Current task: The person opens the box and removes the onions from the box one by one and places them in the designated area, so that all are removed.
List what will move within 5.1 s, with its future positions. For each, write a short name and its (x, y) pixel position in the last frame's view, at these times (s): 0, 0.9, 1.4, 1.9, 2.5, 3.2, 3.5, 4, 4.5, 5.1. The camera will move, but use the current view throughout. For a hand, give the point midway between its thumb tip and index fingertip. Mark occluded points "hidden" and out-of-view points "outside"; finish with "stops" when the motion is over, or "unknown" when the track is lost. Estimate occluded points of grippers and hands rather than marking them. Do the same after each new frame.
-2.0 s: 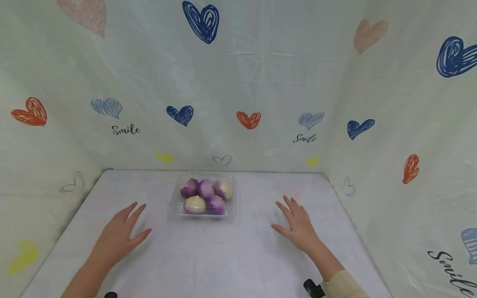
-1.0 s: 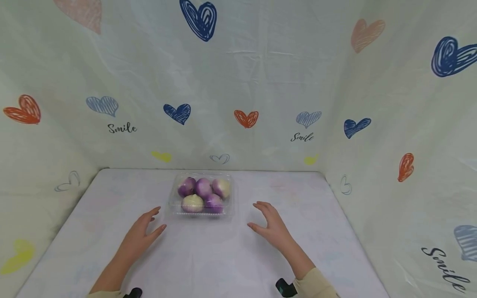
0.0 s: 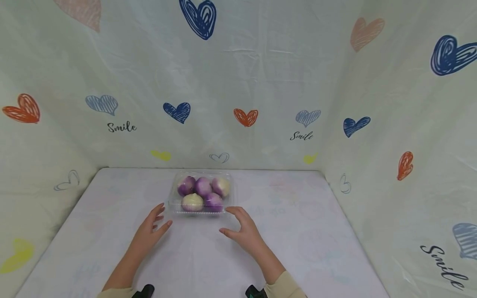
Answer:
clear plastic clamshell box: (202, 195) (205, 197) (209, 199) (211, 199) (213, 198) (213, 198) (210, 203) stops
purple onion: (213, 202) (219, 202) (224, 200) (228, 198) (230, 197) (230, 197) (227, 202) stops
left hand: (162, 214) (169, 225) (178, 231) (190, 236) (191, 235) (196, 235) (193, 238) stops
right hand: (220, 221) (207, 231) (202, 235) (199, 236) (201, 235) (199, 236) (195, 242) stops

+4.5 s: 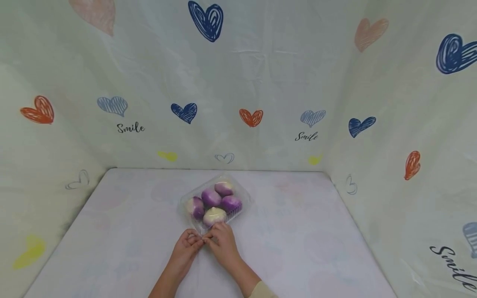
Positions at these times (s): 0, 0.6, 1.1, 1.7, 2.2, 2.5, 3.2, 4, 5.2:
clear plastic clamshell box: (215, 204) (214, 205) (214, 205) (210, 207) (202, 209) (197, 212) (194, 211) (192, 210) (190, 211)
cream and purple onion: (224, 189) (224, 188) (225, 188) (224, 192) (220, 195) (217, 198) (215, 201) (212, 203) (210, 206)
purple onion: (232, 204) (231, 204) (231, 204) (228, 209) (218, 214) (214, 217) (207, 219) (201, 221) (198, 223)
left hand: (197, 241) (196, 239) (196, 238) (186, 239) (170, 237) (160, 235) (154, 236) (182, 245) (205, 246)
right hand: (199, 242) (199, 241) (198, 243) (213, 236) (228, 232) (228, 231) (221, 236) (212, 241) (207, 245)

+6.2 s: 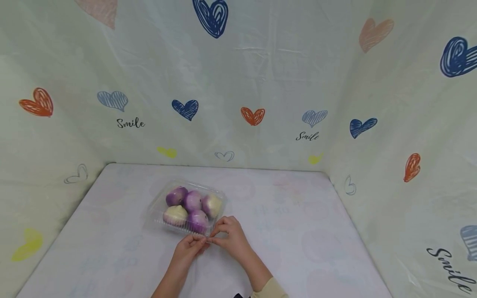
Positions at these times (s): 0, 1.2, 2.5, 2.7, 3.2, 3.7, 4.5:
clear plastic clamshell box: (190, 209) (192, 207) (191, 214) (192, 216) (192, 219) (194, 219) (201, 217)
cream and purple onion: (212, 205) (215, 208) (213, 211) (214, 211) (215, 212) (216, 212) (223, 209)
purple onion: (198, 221) (198, 221) (198, 227) (200, 228) (202, 230) (204, 230) (214, 228)
left hand: (203, 242) (201, 241) (194, 248) (187, 247) (173, 247) (157, 245) (161, 242)
right hand: (206, 242) (206, 239) (209, 246) (210, 245) (217, 244) (222, 237) (236, 211)

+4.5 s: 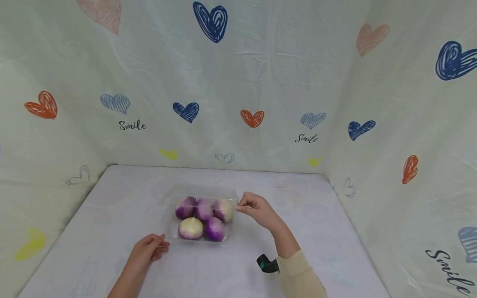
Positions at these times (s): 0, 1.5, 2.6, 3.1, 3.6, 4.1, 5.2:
right hand: (235, 212) (231, 166) (231, 159) (231, 165) (226, 181) (220, 199) (216, 207)

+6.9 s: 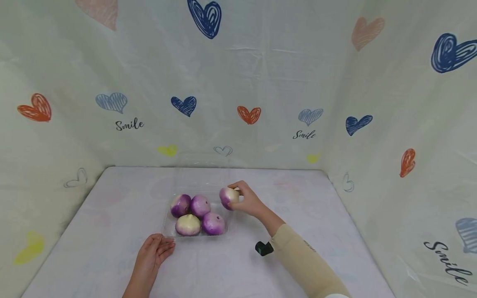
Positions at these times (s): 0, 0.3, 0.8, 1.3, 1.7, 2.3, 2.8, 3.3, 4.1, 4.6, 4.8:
cream and purple onion: (230, 198) (235, 196) (241, 196) stops
right hand: (226, 198) (232, 196) (238, 195) (236, 194) (235, 195) (233, 195) (233, 196) (235, 191) (220, 205) (212, 215) (210, 218)

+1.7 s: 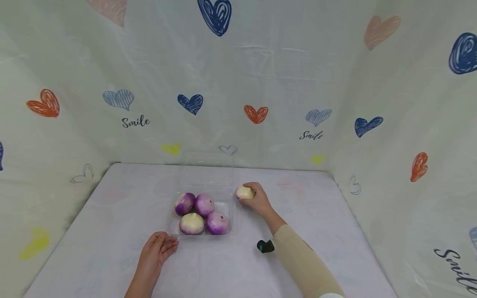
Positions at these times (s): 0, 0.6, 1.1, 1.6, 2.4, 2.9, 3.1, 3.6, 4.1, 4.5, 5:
right hand: (239, 195) (238, 195) (237, 196) (240, 191) (224, 204) (216, 214) (214, 218) (211, 224) (209, 229) (211, 225) (210, 222)

